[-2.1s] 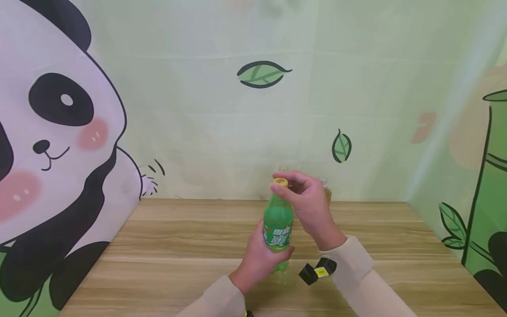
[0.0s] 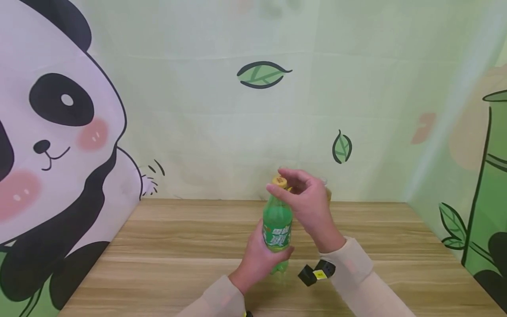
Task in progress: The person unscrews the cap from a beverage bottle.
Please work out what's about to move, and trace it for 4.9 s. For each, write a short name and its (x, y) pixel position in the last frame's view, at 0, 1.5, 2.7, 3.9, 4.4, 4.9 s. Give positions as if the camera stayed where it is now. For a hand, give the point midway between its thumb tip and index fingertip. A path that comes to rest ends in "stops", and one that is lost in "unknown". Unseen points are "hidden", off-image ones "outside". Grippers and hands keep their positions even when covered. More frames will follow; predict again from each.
green Sprite bottle: (277, 229) (276, 228) (244, 204) (236, 196) stops
yellow Sprite bottle cap: (279, 182) (279, 179) (261, 208) (240, 235) (236, 246) (236, 248)
left hand: (282, 227) (281, 226) (250, 202) (240, 195) stops
right hand: (269, 177) (267, 177) (253, 205) (235, 232) (232, 241) (233, 243)

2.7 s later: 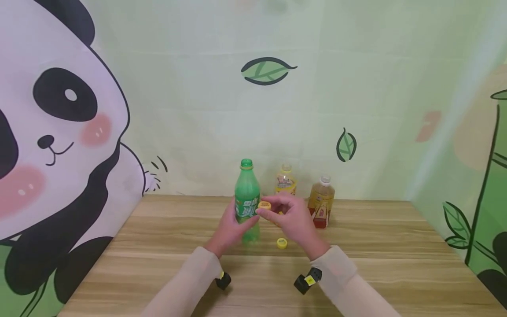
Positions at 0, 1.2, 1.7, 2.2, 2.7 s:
green Sprite bottle: (247, 202) (239, 193) stops
yellow Sprite bottle cap: (265, 206) (242, 233) (239, 243) stops
left hand: (253, 200) (242, 192) stops
right hand: (256, 202) (237, 229) (234, 239) stops

